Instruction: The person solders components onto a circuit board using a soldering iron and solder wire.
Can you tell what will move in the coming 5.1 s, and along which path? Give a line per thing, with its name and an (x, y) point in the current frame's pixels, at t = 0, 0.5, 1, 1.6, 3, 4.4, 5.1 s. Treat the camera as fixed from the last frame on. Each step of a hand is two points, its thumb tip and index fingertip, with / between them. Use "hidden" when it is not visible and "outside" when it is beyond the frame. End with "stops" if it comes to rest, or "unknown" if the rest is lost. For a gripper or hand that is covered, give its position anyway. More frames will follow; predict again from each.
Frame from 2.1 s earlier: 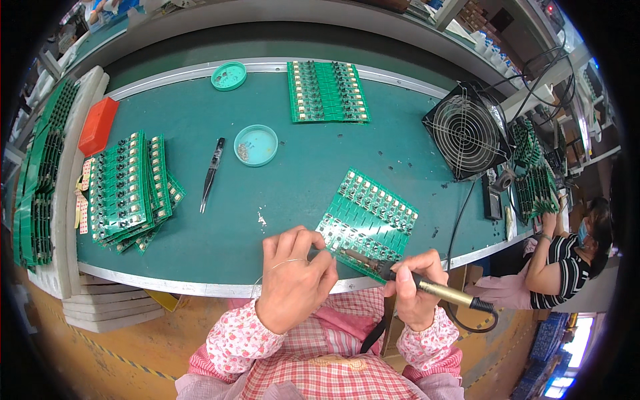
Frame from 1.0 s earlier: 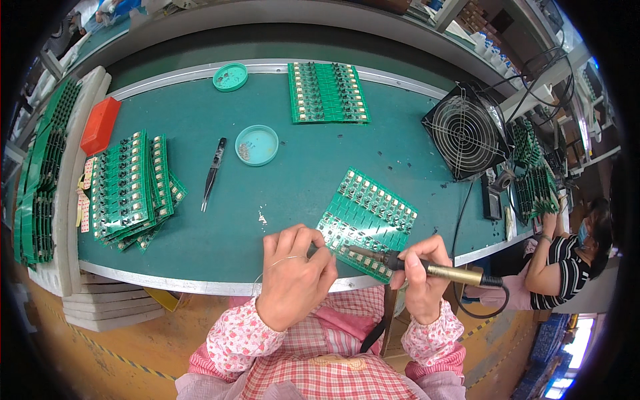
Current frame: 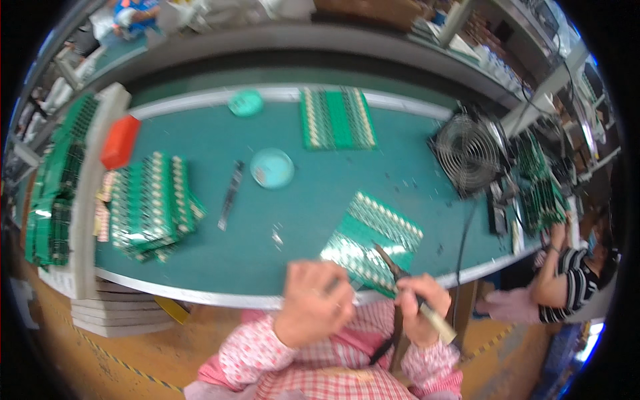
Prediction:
soldering iron: (415, 295) (421, 302) (408, 328) (399, 323) (418, 288) (493, 290) (468, 303)
solder wire: (307, 284) (305, 291) (302, 299) (303, 296) (306, 291) (275, 288) (288, 290)
green circuit board panel: (373, 241) (373, 241) (373, 241) (376, 246) (375, 246) (353, 247) (360, 247)
left hand: (345, 300)/(340, 298) (355, 307)/(344, 309) (340, 297)/(335, 304) (342, 294)/(336, 299) (345, 290)/(338, 296) (312, 283)/(310, 289) (327, 290)/(321, 298)
right hand: (399, 291)/(401, 288) (406, 299)/(410, 293) (392, 321)/(401, 316) (380, 316)/(388, 312) (407, 275)/(408, 281) (491, 280)/(494, 276) (463, 292)/(463, 285)

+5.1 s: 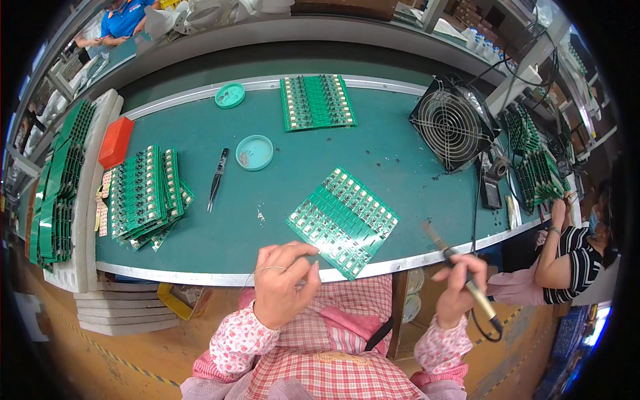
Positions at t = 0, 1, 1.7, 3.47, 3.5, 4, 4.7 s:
soldering iron: (463, 275) (389, 298) (376, 300) (403, 291) (407, 285) (412, 245) (411, 240)
solder wire: (272, 267) (293, 270) (294, 270) (290, 264) stops
green circuit board panel: (343, 220) (354, 216) stops
left hand: (311, 266)/(305, 275) (330, 268)/(324, 271) (333, 268)/(326, 268) (329, 265)/(323, 269) stops
right hand: (457, 263)/(456, 256) (372, 288)/(383, 283) (363, 289)/(368, 284) (375, 281)/(377, 280) (384, 273)/(386, 274) (403, 233)/(401, 240) (400, 229)/(399, 237)

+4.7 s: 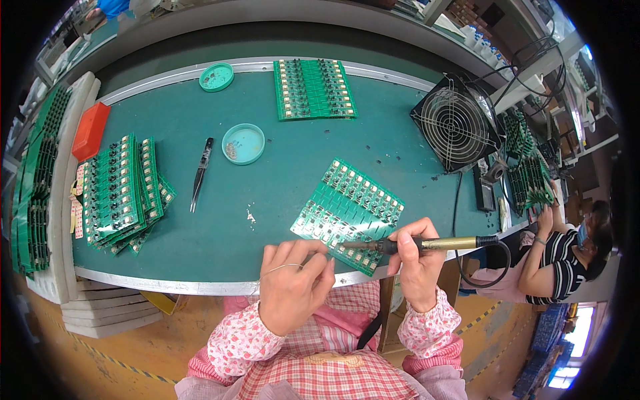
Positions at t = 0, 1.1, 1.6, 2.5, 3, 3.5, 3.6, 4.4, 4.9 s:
soldering iron: (412, 245) (401, 299) (374, 320) (404, 307) (385, 317) (411, 312) (416, 309) (393, 312) (390, 318)
solder wire: (285, 265) (293, 270) (292, 268) (300, 270) (302, 268) (299, 273) (302, 274) (304, 268) (291, 269)
left hand: (325, 264)/(320, 270) (333, 270)/(328, 272) (331, 270)/(327, 272) (340, 272)/(335, 273) (339, 272)/(334, 275) (339, 277)/(333, 279) (342, 278)/(336, 280) (339, 270)/(335, 271) unknown
right hand: (402, 234)/(399, 241) (383, 288)/(389, 285) (360, 306)/(360, 302) (387, 296)/(394, 290) (370, 304)/(374, 302) (393, 305)/(401, 300) (400, 302)/(407, 298) (378, 301)/(387, 298) (371, 305)/(378, 299)

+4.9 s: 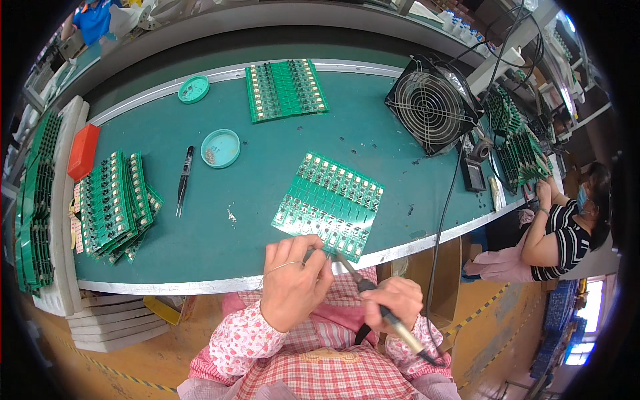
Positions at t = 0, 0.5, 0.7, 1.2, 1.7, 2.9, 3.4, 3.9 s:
soldering iron: (380, 307) (367, 278) (368, 276) (367, 270) (337, 280) (379, 305) (354, 322) (386, 316)
solder wire: (276, 265) (262, 267) (263, 271) (261, 267) hidden (277, 278) stops
right hand: (359, 295)/(365, 289) (348, 279)/(356, 264) (350, 275)/(358, 262) (351, 271)/(357, 256) (332, 285)/(327, 275) (360, 299)/(371, 293) (338, 313)/(344, 305) (366, 307)/(374, 302)

